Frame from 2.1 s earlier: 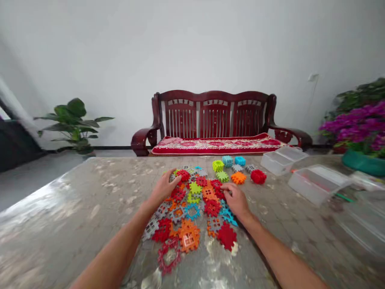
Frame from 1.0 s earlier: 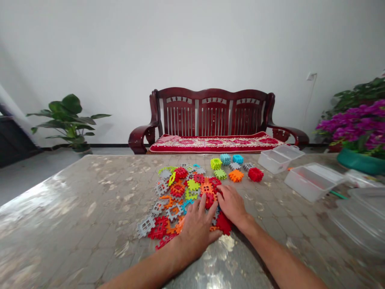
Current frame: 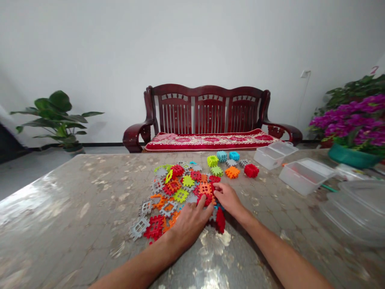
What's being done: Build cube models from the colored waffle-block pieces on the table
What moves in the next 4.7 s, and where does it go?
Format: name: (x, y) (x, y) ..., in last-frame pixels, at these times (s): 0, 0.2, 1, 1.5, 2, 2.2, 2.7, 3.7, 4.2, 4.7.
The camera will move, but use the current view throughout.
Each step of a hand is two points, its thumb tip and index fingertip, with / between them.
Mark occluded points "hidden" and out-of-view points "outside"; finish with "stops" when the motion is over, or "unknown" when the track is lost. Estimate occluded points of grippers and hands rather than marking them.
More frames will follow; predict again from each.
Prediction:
orange square frame piece: hidden hidden (183, 234) (180, 232) (168, 236) (168, 236) (173, 228) (166, 209) stops
left hand: (204, 215)/(211, 207) (196, 208)/(207, 201) (181, 195)/(182, 181) (173, 238)/(182, 230) (150, 212)/(159, 207) (151, 199)/(161, 193) (177, 235)/(188, 213) (146, 200)/(149, 191) (135, 183)/(132, 179) (143, 183)/(142, 178)

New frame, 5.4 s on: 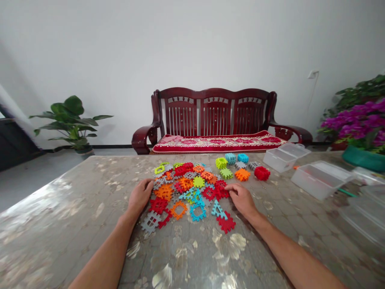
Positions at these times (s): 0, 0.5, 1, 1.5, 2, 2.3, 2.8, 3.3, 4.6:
lime green square frame piece: (159, 169) (160, 168) (170, 175) (184, 183) stops
left hand: (152, 182)/(155, 183) (159, 171)/(156, 165) unknown

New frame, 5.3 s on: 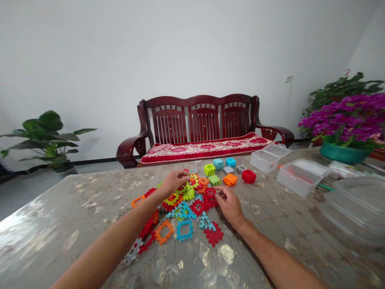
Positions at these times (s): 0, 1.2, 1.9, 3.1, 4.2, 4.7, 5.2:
pile of colored waffle pieces: (181, 210) (172, 210) stops
solid lime green waffle piece: (188, 193) (188, 193) (188, 193) (188, 193) (198, 187) stops
left hand: (191, 178)/(189, 179) (147, 183)/(146, 177) (125, 197)/(126, 195) (126, 197)/(129, 195) stops
right hand: (217, 195)/(213, 189) (217, 188)/(219, 179) (211, 169)/(215, 162) (201, 181)/(199, 175) (203, 191)/(202, 179) (201, 191)/(203, 181) (198, 191)/(203, 182)

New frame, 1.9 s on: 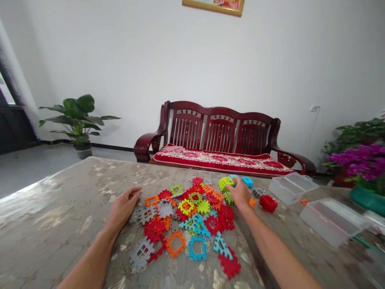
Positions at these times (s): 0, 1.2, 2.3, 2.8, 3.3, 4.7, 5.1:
solid lime green waffle piece: (203, 207) (203, 207) (214, 202) (214, 201) (214, 200) (209, 199) (210, 198)
right hand: (228, 185)/(232, 178) (217, 195)/(215, 189) (218, 207)/(219, 194) (216, 207)/(219, 195) (213, 205)/(218, 196) (209, 205)/(212, 193) (211, 203)/(213, 194)

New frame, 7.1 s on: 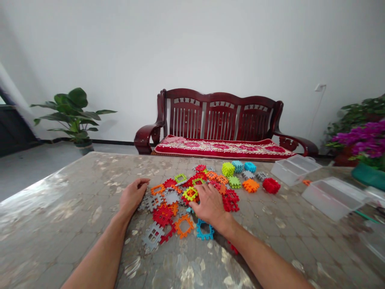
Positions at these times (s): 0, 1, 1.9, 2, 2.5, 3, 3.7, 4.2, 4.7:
lime green square frame piece: (191, 193) (195, 186) (228, 168) stops
left hand: (146, 184)/(148, 182) (146, 184)/(148, 181) (146, 184)/(147, 182) (146, 184)/(148, 182) (146, 184)/(147, 182) (146, 184)/(149, 182) (149, 187)/(153, 184) (150, 188)/(154, 184) (156, 185)/(158, 183)
right hand: (191, 202)/(194, 191) (198, 192)/(198, 180) (228, 174)/(228, 168) (225, 181)/(223, 175) (216, 192)/(212, 185) (230, 193)/(225, 189) (229, 200)/(224, 196) stops

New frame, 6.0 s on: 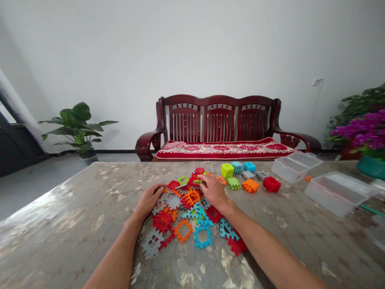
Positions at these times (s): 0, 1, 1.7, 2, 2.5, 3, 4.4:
green round-hole frame piece: (199, 180) (239, 197) (233, 180) stops
green square frame piece: (182, 181) (182, 181) (182, 181) (182, 181) (182, 181) (182, 181) (234, 197)
right hand: (204, 184)/(196, 177) (243, 202)/(242, 191) (235, 181)/(239, 172) (234, 184)/(233, 178) (213, 180)/(209, 178) (193, 176)/(189, 175) (244, 202)/(235, 194)

